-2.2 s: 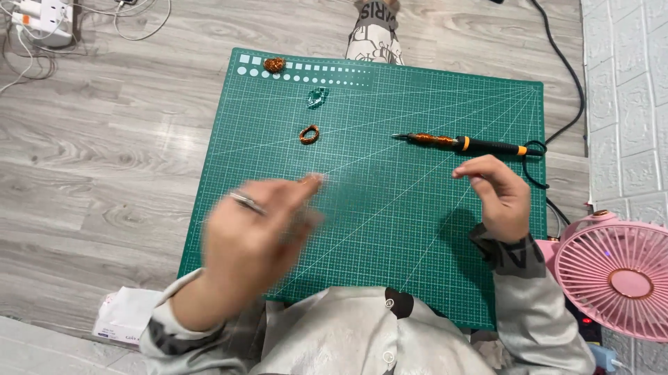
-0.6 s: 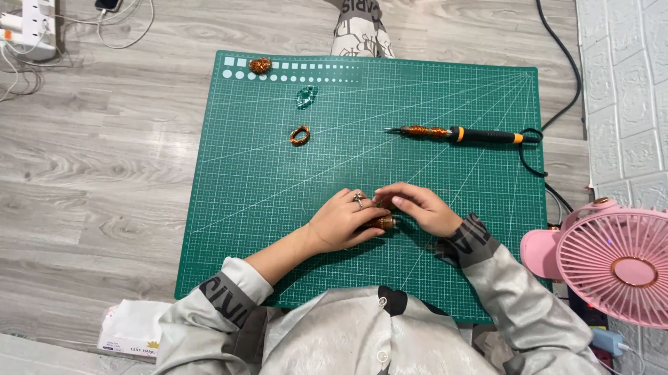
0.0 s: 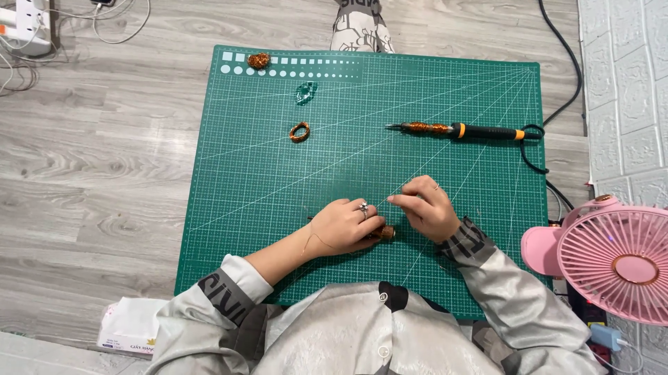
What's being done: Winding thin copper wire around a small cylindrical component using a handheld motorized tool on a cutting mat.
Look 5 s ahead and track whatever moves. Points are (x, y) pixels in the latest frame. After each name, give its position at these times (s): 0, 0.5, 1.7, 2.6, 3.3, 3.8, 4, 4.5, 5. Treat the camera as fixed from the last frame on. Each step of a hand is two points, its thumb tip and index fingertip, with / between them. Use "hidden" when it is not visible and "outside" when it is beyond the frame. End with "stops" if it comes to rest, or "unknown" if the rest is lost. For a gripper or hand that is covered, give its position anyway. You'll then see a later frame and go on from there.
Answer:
dark cylindrical handheld tool with copper-wound neck: (369, 233) (339, 195) (350, 210) (349, 200) (357, 221) (361, 217) (361, 217) (362, 222) (360, 213)
left hand: (380, 237)/(380, 220) (359, 202)/(353, 180) (365, 215)/(364, 197) (360, 202)/(359, 188) (368, 233)/(371, 215) (372, 221)/(376, 203) (371, 220)/(371, 206) (370, 231)/(367, 216) (371, 222)/(363, 209)
right hand: (397, 194)/(388, 196) (375, 209)/(380, 206) (394, 205)/(372, 190) (379, 231)/(384, 243) (424, 179)/(412, 188) (358, 274)/(344, 270) (364, 278)/(347, 273) (416, 181)/(393, 178) (372, 180)/(350, 187)

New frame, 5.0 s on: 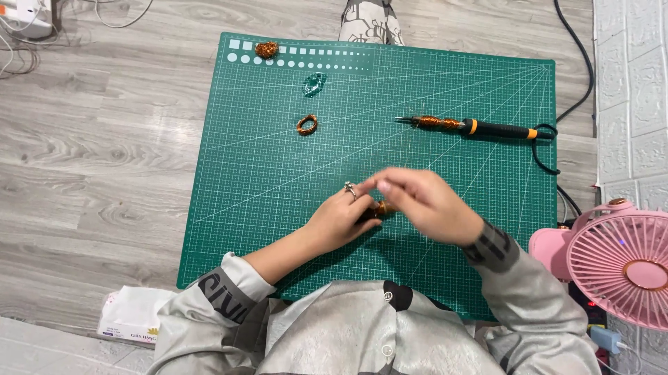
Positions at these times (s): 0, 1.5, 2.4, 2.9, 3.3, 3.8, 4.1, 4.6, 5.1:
dark cylindrical handheld tool with copper-wound neck: (366, 213) (358, 184) (349, 177) (348, 189) (358, 245) (377, 219) (365, 206) (380, 253) (367, 207)
thin copper wire: hidden hidden hidden hidden hidden (386, 229) (382, 214) (402, 245) (385, 218)
left hand: (377, 222)/(370, 208) (363, 169)/(350, 172) (361, 186)/(349, 175) (351, 185)/(356, 198) (360, 264)/(364, 247) (373, 228)/(379, 200) (374, 218)/(370, 193) (372, 258)/(385, 236) (375, 221)/(371, 194)
right hand: (384, 180)/(360, 187) (399, 241)/(380, 245) (392, 236)/(375, 230) (404, 216)/(388, 217) (395, 220)/(391, 219) (387, 242)/(387, 237) (394, 224)/(386, 220) (410, 232)/(405, 243) (393, 230)/(382, 229)

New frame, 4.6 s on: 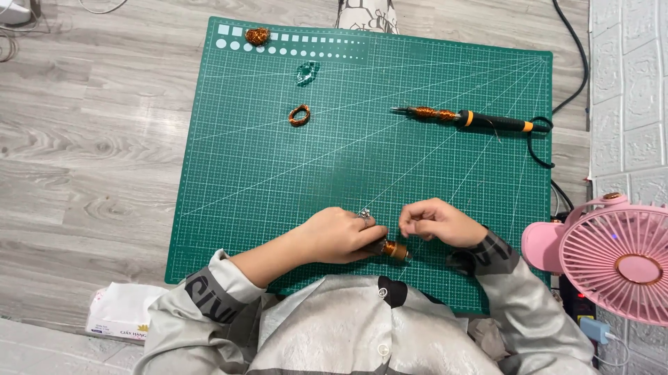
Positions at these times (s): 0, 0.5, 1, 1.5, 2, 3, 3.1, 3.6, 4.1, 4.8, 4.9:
dark cylindrical handheld tool with copper-wound neck: (376, 246) (364, 199) (370, 236) (359, 200) (356, 207) (368, 237) stops
pink clip-on fan: (622, 262) (622, 262) (622, 262) (622, 262) (622, 262) (622, 262) (633, 272) (630, 281) (633, 287) (638, 273) (640, 271)
thin copper wire: (399, 237) (382, 211) (389, 226) (378, 207) (391, 206) hidden hidden hidden hidden hidden hidden
left hand: (368, 250)/(381, 229) (372, 214)/(368, 185) (369, 247)/(371, 223) (372, 212)/(363, 191) (373, 221)/(368, 203) (376, 245)/(373, 223) stops
right hand: (407, 224)/(402, 236) (390, 223)/(379, 222) (394, 215)/(396, 213) (385, 223)/(380, 218) (392, 206)/(389, 207) unknown

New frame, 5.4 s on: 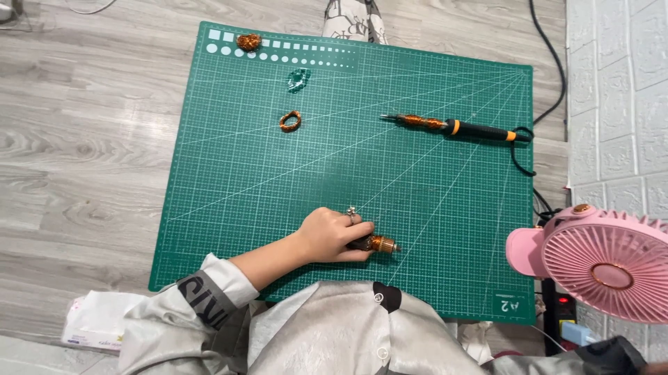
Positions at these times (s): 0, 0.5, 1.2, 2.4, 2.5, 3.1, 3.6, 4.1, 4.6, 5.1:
dark cylindrical handheld tool with copper-wound neck: (363, 242) (337, 193) (342, 211) (344, 201) (344, 211) (350, 215) (341, 202) (359, 236) (340, 201) (350, 231)
thin copper wire: hidden hidden (362, 209) (365, 206) (375, 207) (366, 216) (361, 211) (362, 209) (362, 208) (367, 225)
left hand: (370, 248)/(371, 230) (356, 201)/(346, 184) (358, 226)/(353, 206) (360, 215)/(354, 203) (362, 227)/(356, 211) (365, 230)/(349, 209) (358, 205)/(353, 204) (360, 243)/(353, 228) (355, 207)/(348, 205) (360, 244)/(356, 221)
right hand: (606, 352)/(601, 335) (388, 207)/(384, 170) (367, 220)/(365, 205) (372, 209)/(368, 213) (376, 208)/(374, 214) (373, 223)/(370, 218) (371, 219)/(367, 218) (372, 235)/(373, 235) (372, 216)/(366, 217) (374, 222)/(371, 221)

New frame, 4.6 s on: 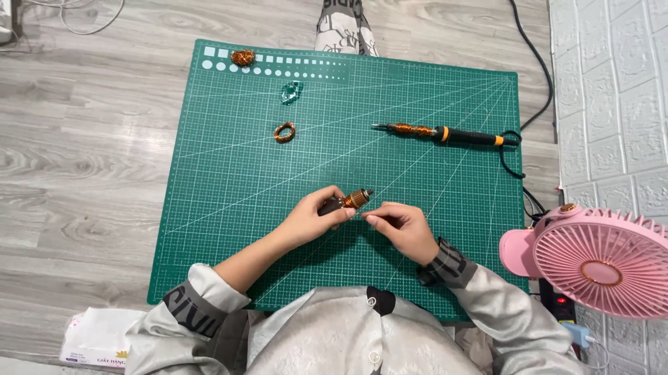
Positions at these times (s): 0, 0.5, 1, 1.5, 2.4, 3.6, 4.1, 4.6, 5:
dark cylindrical handheld tool with copper-wound neck: (337, 205) (348, 235) (350, 221) (330, 198) (344, 214) (337, 213) (347, 228) (329, 191) (331, 202)
thin copper wire: (359, 211) (364, 228) (360, 227) (352, 209) (358, 212) (366, 214) (360, 208) (353, 202) (357, 209)
left hand: (352, 211)/(345, 209) (358, 247)/(353, 225) (353, 227)/(343, 210) (347, 209)/(339, 196) (354, 221)/(340, 205) (356, 227)/(349, 208) (353, 234)/(349, 215) (348, 201)/(335, 187) (351, 214)/(344, 203)
right hand: (369, 219)/(363, 221) (371, 226)/(368, 224) (366, 235)/(361, 234) (364, 218)/(357, 219) (365, 215)/(362, 213) (370, 217)/(372, 219) (365, 229)/(364, 232) (368, 213)/(358, 204) (366, 209)/(358, 208)

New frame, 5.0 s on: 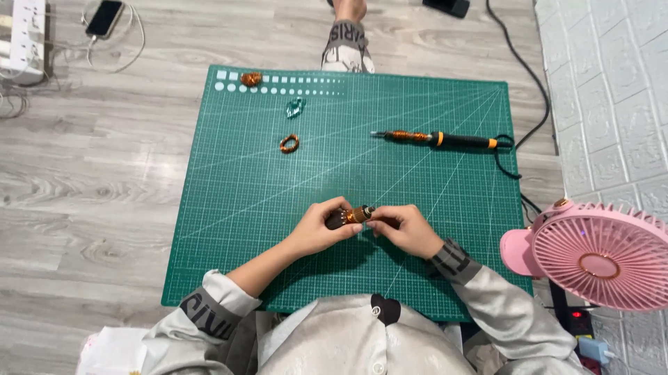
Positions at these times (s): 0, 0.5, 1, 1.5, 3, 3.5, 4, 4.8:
dark cylindrical handheld tool with copper-wound neck: (340, 218) (336, 219) (203, 147) (184, 147) (337, 206) (324, 196) (333, 203) (347, 209)
left hand: (359, 228)/(352, 218) (356, 230)/(350, 213) (181, 135)/(204, 139) (162, 136)/(183, 142) (344, 200)/(349, 202) (322, 176)/(335, 192) (333, 185)/(343, 200) (357, 208)/(357, 210)
right hand: (373, 223)/(366, 223) (389, 210)/(403, 210) (420, 175)/(427, 188) (406, 184)/(413, 175) (471, 231)/(449, 184) outside outside (389, 242)/(377, 211)

